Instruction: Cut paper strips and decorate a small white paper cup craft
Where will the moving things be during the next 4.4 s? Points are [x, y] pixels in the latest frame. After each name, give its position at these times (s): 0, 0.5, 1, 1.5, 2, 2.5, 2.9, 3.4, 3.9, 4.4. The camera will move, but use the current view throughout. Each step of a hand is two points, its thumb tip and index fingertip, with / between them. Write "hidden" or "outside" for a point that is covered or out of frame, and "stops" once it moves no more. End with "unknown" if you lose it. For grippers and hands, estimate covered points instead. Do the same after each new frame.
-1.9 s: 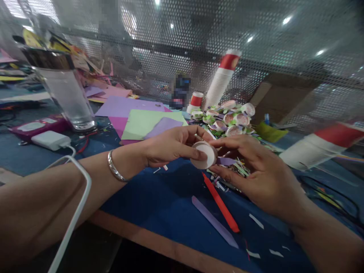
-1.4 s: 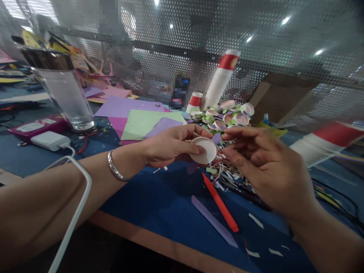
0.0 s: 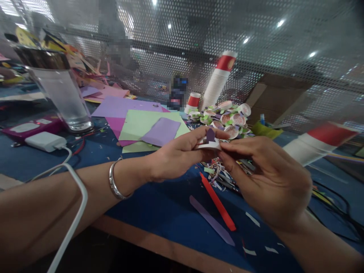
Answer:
white paper cup craft with purple strip: [209, 146] [209, 146] [210, 145] [209, 145] [204, 149] [206, 149] [204, 151] [206, 156] [209, 151] [215, 153]
left hand: [220, 154]/[233, 142] [217, 156]/[230, 139] [224, 147]/[232, 141] [216, 148]/[227, 146] [211, 141]/[224, 144] [211, 142]/[223, 148] [210, 146]/[220, 149] [227, 142]/[228, 151] [226, 170]/[219, 140] [227, 174]/[218, 147]
right hand: [224, 153]/[218, 150] [224, 153]/[215, 153] [225, 153]/[219, 155] [221, 155]/[211, 155] [221, 154]/[210, 153] [220, 155]/[213, 158] [217, 155]/[212, 156] [217, 150]/[215, 152] [220, 150]/[217, 149] [223, 148]/[220, 147]

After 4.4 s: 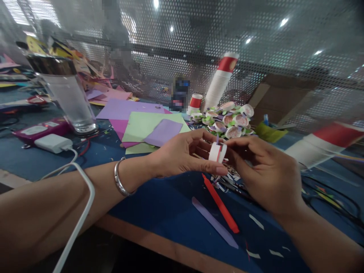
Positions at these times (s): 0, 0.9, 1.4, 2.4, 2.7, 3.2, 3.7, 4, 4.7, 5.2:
white paper cup craft with purple strip: [217, 154] [223, 157] [225, 160] [218, 151] [219, 148] [217, 143] [221, 143] [225, 141] [217, 147] [216, 160]
left hand: [229, 175]/[220, 149] [225, 175]/[226, 145] [227, 179]/[224, 150] [221, 170]/[210, 142] [226, 164]/[214, 142] [226, 151]/[217, 140] [226, 146]/[220, 138] [228, 153]/[223, 137] [219, 134]/[216, 143] [215, 143]/[212, 147]
right hand: [225, 150]/[222, 148] [229, 147]/[226, 146] [232, 149]/[224, 148] [227, 149]/[222, 147] [227, 150]/[222, 141] [220, 154]/[218, 135] [216, 157]/[218, 135] [218, 159]/[219, 134] [223, 149]/[219, 138] [219, 152]/[214, 152]

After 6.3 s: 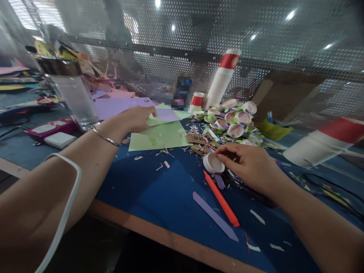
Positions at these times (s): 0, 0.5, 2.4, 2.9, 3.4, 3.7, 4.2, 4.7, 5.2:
white paper cup craft with purple strip: [213, 163] [208, 162] [208, 162] [208, 162] [208, 162] [208, 160] [209, 149] [218, 146] [224, 151]
light green paper sheet: [159, 137] [159, 137] hidden hidden [353, 171] stops
light green paper sheet: [156, 120] [159, 103] [169, 119] [169, 120] [158, 127] stops
small purple paper piece: [166, 115] hidden [138, 104] [138, 106] [139, 110] stops
large purple paper sheet: [118, 107] [109, 106] [118, 106] stops
magenta paper sheet: [143, 117] [155, 111] hidden hidden [125, 130] stops
left hand: [150, 126]/[155, 115] [148, 111]/[154, 98] [144, 130]/[157, 125] [142, 134]/[156, 129] [166, 147]/[168, 136] [207, 166]/[210, 146] [209, 162]/[221, 138] [217, 166]/[245, 124] [227, 163]/[228, 111]
right hand: [219, 155]/[215, 157] [197, 148]/[197, 148] unknown

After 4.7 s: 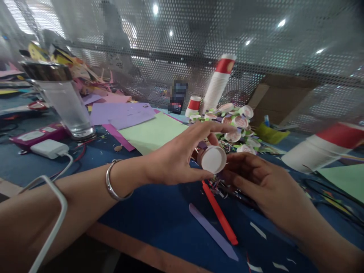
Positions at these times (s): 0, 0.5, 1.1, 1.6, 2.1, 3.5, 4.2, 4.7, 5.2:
white paper cup craft with purple strip: [213, 159] [217, 164] [216, 167] [223, 175] [228, 180] [224, 160] [223, 160] [218, 152] [206, 144]
left hand: [213, 177]/[241, 133] [224, 175]/[223, 118] [223, 182]/[211, 176] [228, 189]/[217, 172] [236, 193]/[221, 179] [229, 176]/[222, 173] [225, 175]/[220, 172] [231, 155]/[209, 150] [205, 143]/[202, 141]
right hand: [221, 171]/[219, 163] [219, 173]/[219, 170] [230, 168]/[225, 163] [238, 167]/[231, 165] [238, 169]/[232, 168] [235, 171]/[232, 179] [234, 171]/[230, 179] [231, 166]/[221, 163] [220, 163]/[220, 173]

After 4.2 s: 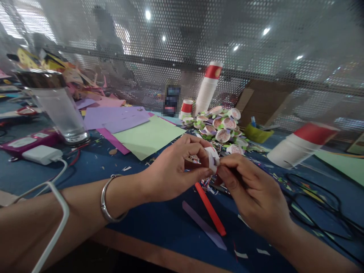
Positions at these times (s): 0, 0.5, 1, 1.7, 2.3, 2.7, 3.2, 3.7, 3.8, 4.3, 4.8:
white paper cup craft with purple strip: [212, 159] [207, 153] [197, 146] [194, 145] [202, 159] [203, 158] [200, 151] [202, 155] [202, 159] [206, 159] [209, 168]
left hand: [212, 172]/[207, 170] [216, 154]/[198, 151] [195, 145]/[192, 143] [195, 145]/[195, 145] [193, 156]/[206, 173] [196, 121]/[199, 163] [209, 152]/[197, 153] [222, 164]/[196, 159] [223, 169]/[198, 161] [216, 171]/[199, 163] [214, 181]/[206, 165]
right hand: [220, 168]/[216, 175] [217, 164]/[209, 162] [208, 162]/[209, 172] [211, 161]/[211, 172] [210, 164]/[209, 169] [214, 164]/[213, 171] [213, 163]/[213, 169] [203, 171]/[208, 149] [202, 171]/[208, 150] [204, 174]/[207, 152] [212, 166]/[214, 176]

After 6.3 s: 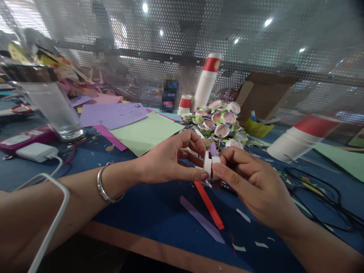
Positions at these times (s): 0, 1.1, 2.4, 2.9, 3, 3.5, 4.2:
white paper cup craft with purple strip: [211, 165] [210, 163] [208, 164] [206, 167] [207, 166] [208, 171] [203, 158]
left hand: [212, 180]/[201, 153] [215, 178]/[209, 151] [210, 178]/[202, 159] [210, 186]/[209, 164] [209, 184]/[209, 165] [217, 169]/[205, 170] [216, 151]/[199, 158]
right hand: [212, 162]/[219, 175] [213, 160]/[217, 173] [217, 160]/[220, 166] [214, 163]/[213, 161] [214, 165]/[214, 160] [210, 163]/[215, 168] [204, 164]/[198, 151]

